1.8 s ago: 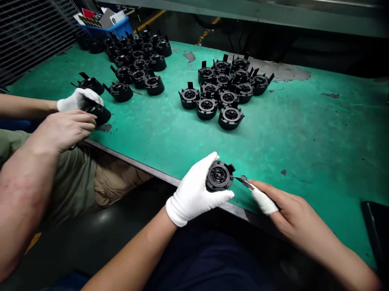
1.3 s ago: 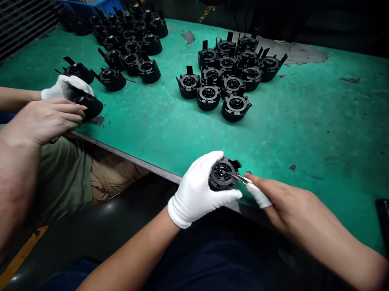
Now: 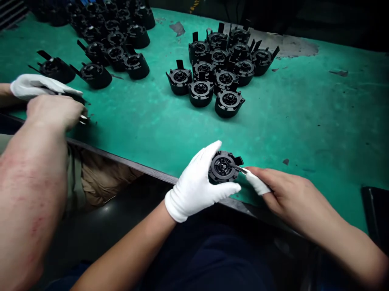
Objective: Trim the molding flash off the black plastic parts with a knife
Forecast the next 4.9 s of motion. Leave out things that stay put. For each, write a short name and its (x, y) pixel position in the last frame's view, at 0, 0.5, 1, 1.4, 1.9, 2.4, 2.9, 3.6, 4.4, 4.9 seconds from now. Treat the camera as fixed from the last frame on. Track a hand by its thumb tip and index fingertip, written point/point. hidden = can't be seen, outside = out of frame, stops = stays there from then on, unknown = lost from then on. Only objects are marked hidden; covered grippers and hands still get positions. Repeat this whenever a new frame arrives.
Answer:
slim trimming knife: (244, 171) (247, 175) (263, 183) (255, 171) (239, 165) (236, 164) (258, 166) (255, 175) (247, 184) (251, 177)
left hand: (239, 188)/(221, 142) (241, 190)/(223, 147) (240, 186)/(221, 183) (234, 183)/(221, 141) (245, 193)/(215, 138) (242, 180)/(218, 141) (244, 183)/(218, 141) (238, 182)/(216, 140) (237, 190)/(230, 147) (248, 185)/(225, 156)
right hand: (261, 184)/(244, 171) (263, 188)/(243, 177) (285, 198)/(263, 186) (265, 182)/(250, 172) (258, 176)/(238, 166) (261, 172)/(238, 166) (278, 180)/(258, 167) (263, 188)/(248, 175) (265, 198)/(249, 182) (270, 190)/(254, 175)

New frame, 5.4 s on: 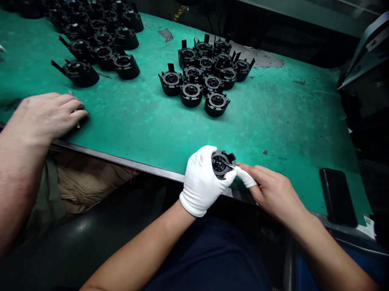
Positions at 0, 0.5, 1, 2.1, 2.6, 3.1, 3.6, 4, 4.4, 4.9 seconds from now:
black round plastic part: (221, 165) (220, 164) (222, 164) (222, 160) (220, 160) (221, 158) (206, 156) (208, 159) (209, 161) (202, 157)
slim trimming knife: (235, 168) (236, 166) (236, 165) (238, 175) (234, 170) (238, 170) (223, 131) (222, 172) (228, 169) (227, 164)
left hand: (235, 171)/(216, 150) (234, 170)/(217, 151) (234, 170)/(217, 151) (230, 178)/(228, 147) (228, 177)/(228, 146) (233, 179)/(224, 143) (220, 191)/(196, 155) (225, 170)/(207, 142) (225, 169)/(206, 146) (212, 167)/(205, 137)
right hand: (248, 176)/(236, 167) (249, 174)/(238, 164) (249, 171)/(238, 164) (254, 183)/(236, 177) (251, 176)/(235, 171) (252, 177)/(238, 176) (226, 143)/(220, 138) (244, 182)/(227, 170) (245, 177)/(230, 165) (238, 168)/(228, 164)

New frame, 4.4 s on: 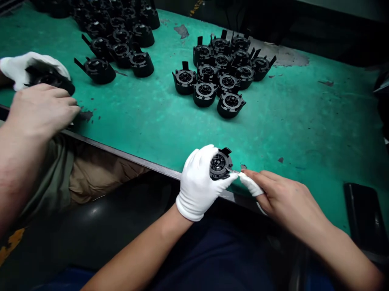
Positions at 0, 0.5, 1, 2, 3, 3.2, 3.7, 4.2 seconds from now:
black round plastic part: (220, 165) (213, 160) (210, 155) (216, 163) stops
slim trimming knife: (239, 174) (239, 169) (230, 165) (236, 175) (231, 173) (231, 174) (231, 175) (244, 171)
left hand: (237, 175)/(219, 149) (222, 171)/(218, 139) (214, 168)/(221, 137) (235, 180)/(215, 141) (235, 177)/(217, 141) (236, 178)/(217, 142) (235, 178)/(219, 142) (235, 186)/(214, 144)
right hand: (258, 185)/(242, 170) (251, 175)/(240, 169) (248, 167)/(232, 162) (251, 186)/(235, 175) (247, 184)/(229, 173) (247, 185)/(230, 175) (252, 188)/(230, 177) (247, 179)/(241, 187)

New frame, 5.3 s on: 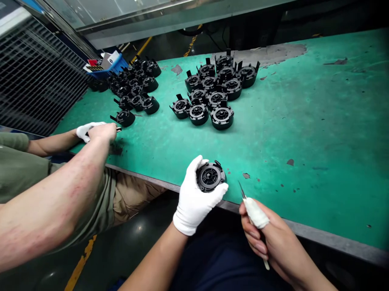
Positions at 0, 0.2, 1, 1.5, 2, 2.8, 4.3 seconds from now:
black round plastic part: (210, 177) (210, 179) (209, 183) (208, 181) (209, 182) (193, 172) (203, 191)
slim trimming knife: (246, 200) (245, 198) (223, 210) (194, 242) (211, 215) (222, 177) (223, 191)
left hand: (223, 185)/(201, 159) (220, 186)/(202, 160) (223, 197)/(200, 162) (224, 192)/(200, 162) (226, 192)/(196, 164) (211, 186)/(183, 155) (189, 172)/(197, 160)
right hand: (248, 200)/(242, 213) (247, 200)/(241, 214) (224, 222)/(220, 220) (196, 269)/(194, 267) (212, 221)/(206, 240) (235, 181)/(222, 175) (212, 205)/(211, 176)

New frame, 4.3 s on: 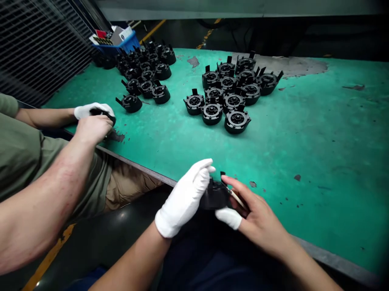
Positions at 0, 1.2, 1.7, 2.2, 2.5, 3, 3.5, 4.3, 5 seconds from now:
black round plastic part: (215, 195) (224, 211) (223, 213) (224, 216) (222, 217) (221, 214) (234, 246) (217, 212) (217, 212)
slim trimming knife: (236, 198) (238, 218) (234, 217) (239, 218) (247, 232) (251, 235) (252, 237) (232, 219) (232, 219)
left hand: (206, 174)/(210, 162) (234, 229)/(223, 204) (229, 232)/(221, 204) (228, 228)/(220, 204) (225, 229)/(219, 204) (227, 232)/(220, 204) outside/(228, 209) (222, 220)/(217, 197) (220, 220)/(217, 199)
right hand: (223, 211)/(223, 181) (239, 219)/(227, 218) (238, 218)/(227, 226) (245, 225)/(231, 230) (237, 235)/(229, 209) (233, 230)/(235, 232) (232, 236)/(219, 230) (236, 222)/(224, 231) (235, 225)/(222, 219)

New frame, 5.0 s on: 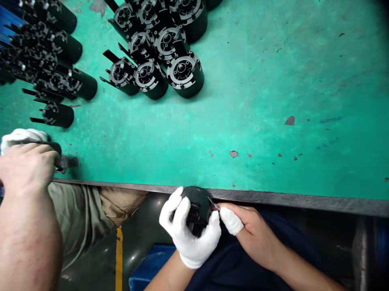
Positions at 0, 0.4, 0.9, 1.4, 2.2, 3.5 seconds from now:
slim trimming knife: (217, 208) (217, 206) (214, 200) (215, 205) (213, 200) (211, 201)
left hand: (207, 210)/(186, 201) (208, 209)/(189, 201) (210, 211)/(188, 204) (209, 209)/(187, 201) (208, 211)/(187, 206) (210, 209)/(193, 213)
right hand: (221, 214)/(207, 211) (221, 210)/(209, 208) (219, 204)/(207, 208) (219, 206)/(220, 225) (217, 202)/(208, 215) (215, 205)/(204, 210)

